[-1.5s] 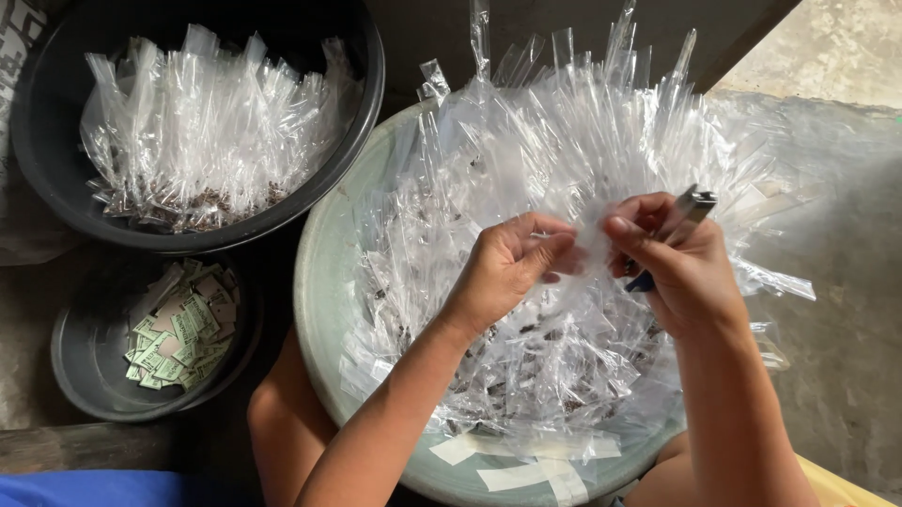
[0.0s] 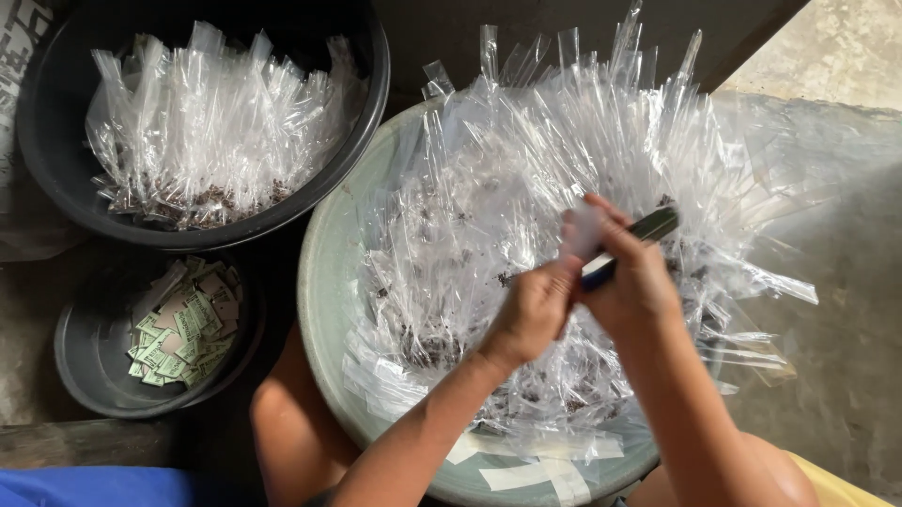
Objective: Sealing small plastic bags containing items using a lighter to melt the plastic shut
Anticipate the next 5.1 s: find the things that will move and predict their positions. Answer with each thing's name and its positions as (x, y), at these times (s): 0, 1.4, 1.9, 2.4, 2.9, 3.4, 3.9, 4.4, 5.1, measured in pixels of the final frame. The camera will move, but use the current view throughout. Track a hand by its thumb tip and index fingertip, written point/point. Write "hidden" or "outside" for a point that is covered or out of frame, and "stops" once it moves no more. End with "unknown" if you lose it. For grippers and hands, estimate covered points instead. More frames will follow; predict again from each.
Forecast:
metal stapler with blue grip: (634, 242) (577, 242) (647, 216) (651, 235) (638, 226) (644, 226) (639, 231) (611, 240) (673, 237)
bunch of small clear plastic bags: (575, 251) (188, 113) hidden hidden hidden hidden hidden hidden hidden
bunch of small clear plastic bags: hidden hidden (536, 210) (576, 264) (555, 254) (553, 255) (542, 264) (529, 269) (556, 284)
left hand: (574, 261)/(584, 308) (222, 152)/(182, 123) (442, 240)/(444, 246) (492, 211)/(498, 203) (510, 232)/(531, 222) (513, 243)/(514, 223) (488, 241)/(517, 241) (481, 234)/(519, 236) (512, 321)/(508, 324)
right hand: (595, 210)/(586, 198) (553, 254)/(554, 257) (598, 225)/(593, 214) (588, 238)/(586, 238) (572, 217)/(580, 219) (584, 223)/(584, 205) (581, 238)/(582, 242) (539, 257)/(554, 262) (608, 259)/(610, 251)

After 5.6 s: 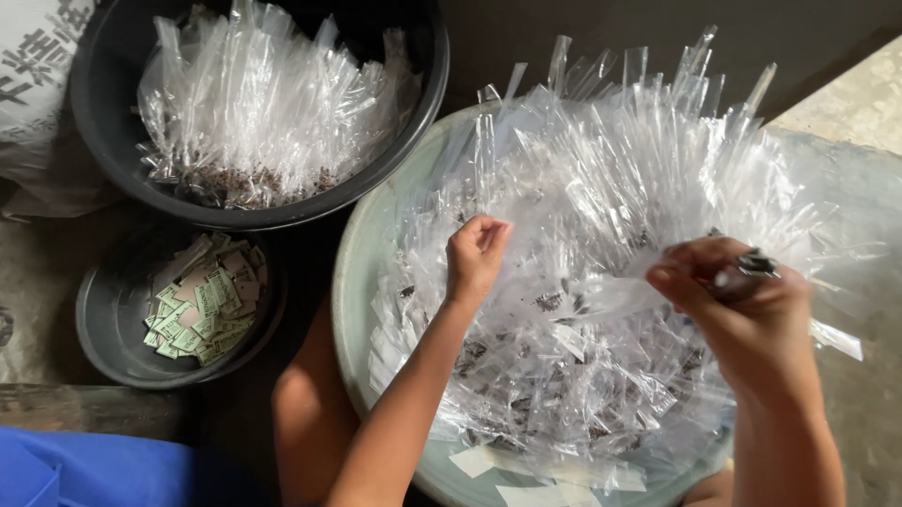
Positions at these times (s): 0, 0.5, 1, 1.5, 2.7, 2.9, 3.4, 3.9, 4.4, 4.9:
metal stapler with blue grip: (738, 276) (692, 273) (693, 285) (693, 273) (595, 256) (590, 250) (762, 265) (693, 279) (689, 273) (671, 279)
bunch of small clear plastic bags: (620, 290) (607, 292) (598, 297) (628, 289) (244, 102) (248, 100) hidden hidden hidden hidden
bunch of small clear plastic bags: hidden hidden hidden hidden hidden hidden (618, 252) (603, 284) (610, 293) (593, 303)
left hand: (511, 227)/(508, 229) (592, 291)/(599, 277) (618, 349)/(580, 203) (625, 295)/(618, 342) (288, 143)/(244, 115) (286, 139)/(221, 98) (452, 261)/(461, 264) (566, 241)/(566, 241) (570, 256)/(588, 276) (598, 298)/(604, 317)
right hand: (664, 285)/(669, 287) (628, 280)/(619, 257) (609, 305)/(623, 292) (652, 244)/(645, 233) (563, 258)/(571, 269) (561, 261)/(561, 265) (711, 234)/(711, 250) (634, 288)/(617, 262) (624, 261)/(622, 256) (603, 285)/(607, 269)

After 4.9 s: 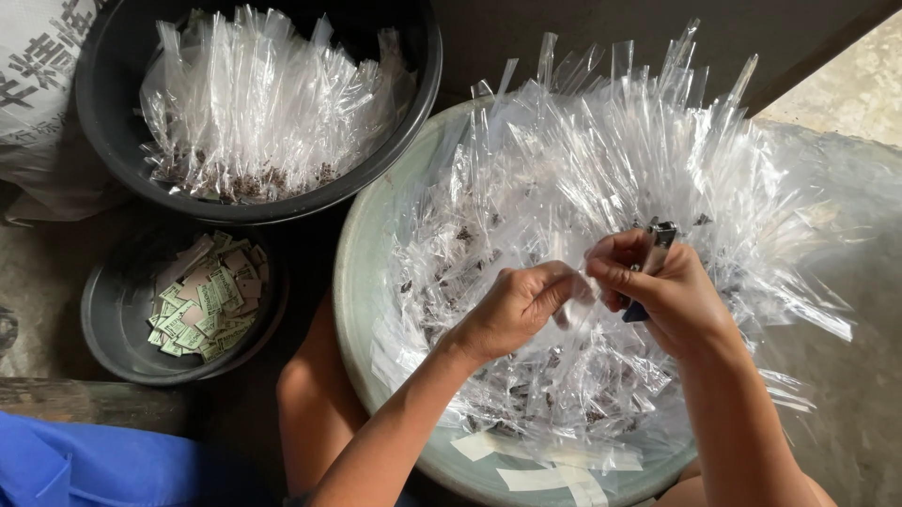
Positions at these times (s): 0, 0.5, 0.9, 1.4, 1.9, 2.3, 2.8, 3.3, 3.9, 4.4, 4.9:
metal stapler with blue grip: (654, 259) (656, 260) (838, 264) (768, 255) (684, 255) (705, 262) (746, 249) (655, 248) (716, 248) (681, 261) (648, 259)
bunch of small clear plastic bags: (581, 284) (588, 302) (676, 255) (641, 283) (593, 281) (582, 285) (638, 265) (599, 284) (617, 309) (287, 79) (271, 95)
left hand: (584, 278)/(591, 297) (602, 348)/(605, 356) (536, 294)/(529, 268) (532, 236)/(530, 233) (572, 289)/(581, 258) (550, 330)/(539, 241) (622, 287)/(624, 325) (596, 292)/(586, 319) (622, 360)/(628, 277) (279, 129)/(277, 107) (314, 142)/(289, 108)
right hand: (590, 267)/(593, 253) (606, 278)/(613, 290) (753, 243)/(763, 281) (694, 269)/(696, 271) (619, 267)/(642, 302) (639, 278)/(647, 280) (684, 248)/(671, 206) (680, 210)/(613, 230) (708, 198)/(696, 252) (649, 275)/(643, 261) (607, 264)/(608, 265)

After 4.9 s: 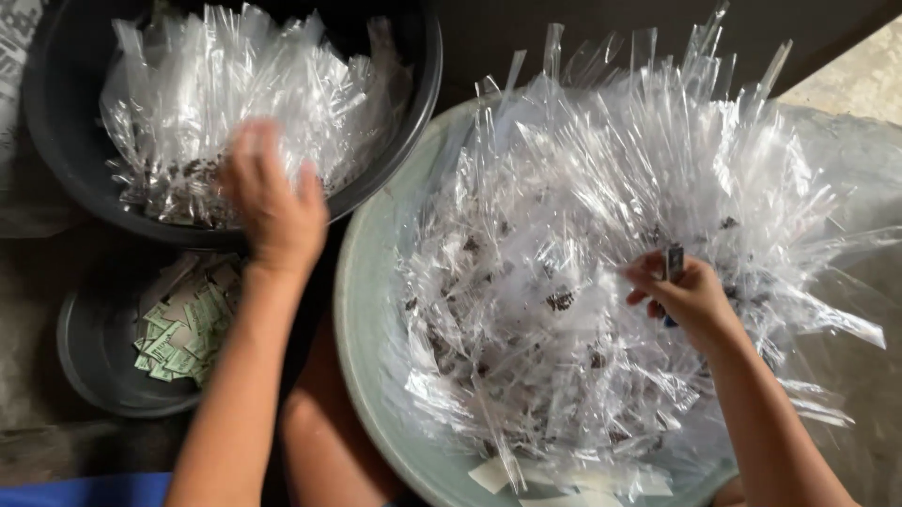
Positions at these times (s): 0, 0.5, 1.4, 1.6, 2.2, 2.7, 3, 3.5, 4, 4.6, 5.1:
metal stapler with blue grip: (674, 270) (830, 269) (764, 283) (746, 288) outside (887, 293) (875, 289) (824, 277) (783, 293) (718, 278) (730, 269)
bunch of small clear plastic bags: hidden (689, 274) (666, 295) (653, 304) (731, 282) (703, 295) (703, 284) (684, 284) (670, 310) (657, 283) (662, 346)
left hand: (305, 156)/(275, 120) (513, 221)/(500, 244) (641, 315)/(666, 299) (637, 325)/(660, 305) (518, 252)/(485, 217) (474, 230)/(478, 224) (497, 159)/(495, 163) (522, 156)/(500, 136) (665, 310)/(669, 297) (656, 296)/(659, 334) (665, 365)/(656, 382)
right hand: (629, 276)/(629, 276) (751, 250)/(756, 243) (699, 277)/(699, 274) (679, 291)/(656, 259) (838, 289)/(851, 280) (782, 278)/(790, 273) (784, 274)/(784, 272) (739, 273)/(743, 268) (704, 288)/(696, 282) (679, 240)/(669, 227) (731, 212)/(701, 276)

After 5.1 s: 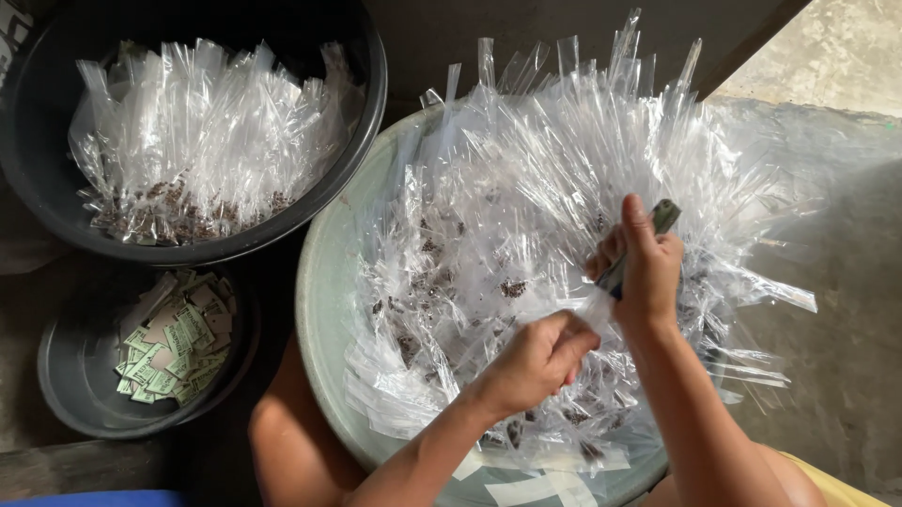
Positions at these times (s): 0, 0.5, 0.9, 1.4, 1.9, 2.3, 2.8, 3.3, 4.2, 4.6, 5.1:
metal stapler with blue grip: (641, 242) (675, 234) (577, 230) (699, 222) (644, 240) (638, 244) (646, 253) (637, 256) (721, 246) (674, 251) (623, 263)
bunch of small clear plastic bags: (589, 318) (163, 115) (161, 120) hidden hidden hidden hidden hidden hidden hidden hidden
bunch of small clear plastic bags: hidden hidden hidden (574, 211) (567, 249) (562, 260) (562, 259) (554, 272) (594, 267) (570, 285) (532, 304)
left hand: (592, 335)/(588, 353) (174, 161)/(172, 157) (214, 158)/(174, 130) (421, 179)/(424, 179) (545, 243)/(537, 214) (546, 248)/(555, 241) (537, 253)/(525, 204) (540, 263)/(546, 248) (408, 259)/(377, 243) (426, 252)/(432, 248) (530, 302)/(537, 270)
right hand: (635, 191)/(620, 252) (640, 210)/(636, 222) (541, 222)/(546, 226) (653, 200)/(651, 201) (587, 242)/(581, 210) (577, 238)/(581, 236) (582, 261)/(574, 212) (575, 263)/(566, 222) (654, 241)/(655, 230) (611, 257)/(608, 248) (561, 271)/(565, 265)

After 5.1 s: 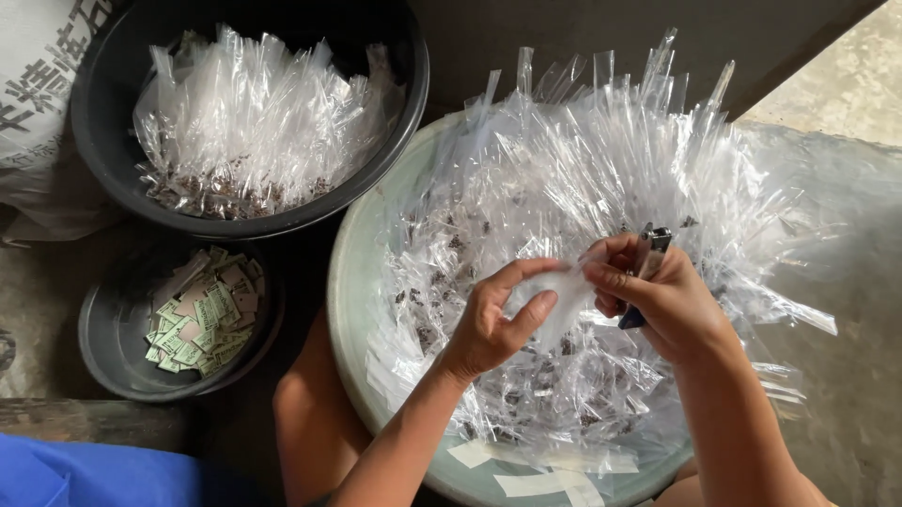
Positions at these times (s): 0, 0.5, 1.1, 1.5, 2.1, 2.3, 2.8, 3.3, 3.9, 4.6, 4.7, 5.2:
metal stapler with blue grip: (647, 266) (625, 268) (697, 246) (666, 237) (656, 232) (719, 231) (662, 249) (689, 243) (702, 246) (787, 236) (770, 237) (691, 249)
bunch of small clear plastic bags: (557, 299) (578, 271) (595, 314) (232, 119) hidden hidden hidden hidden hidden hidden hidden hidden
bunch of small clear plastic bags: hidden hidden hidden hidden hidden (615, 249) (590, 249) (608, 263) (617, 287) (656, 243) (648, 252) (602, 252)
left hand: (556, 295)/(565, 266) (575, 289)/(589, 328) (553, 363)/(561, 363) (267, 161)/(220, 122) (515, 206)/(476, 183) (536, 208)/(528, 211) (593, 246)/(568, 222) (576, 272)/(585, 256) (615, 331)/(614, 352) (530, 203)/(525, 206) (534, 193)/(524, 193) (603, 246)/(588, 189)
right hand: (587, 270)/(590, 265) (588, 242)/(581, 237) (692, 204)/(679, 235) (628, 233)/(631, 236) (620, 218)/(623, 222) (671, 203)/(681, 205) (596, 249)/(603, 214) (633, 240)/(630, 195) (639, 255)/(638, 250) (714, 223)/(724, 219) (700, 224)/(710, 221) (629, 250)/(619, 208)

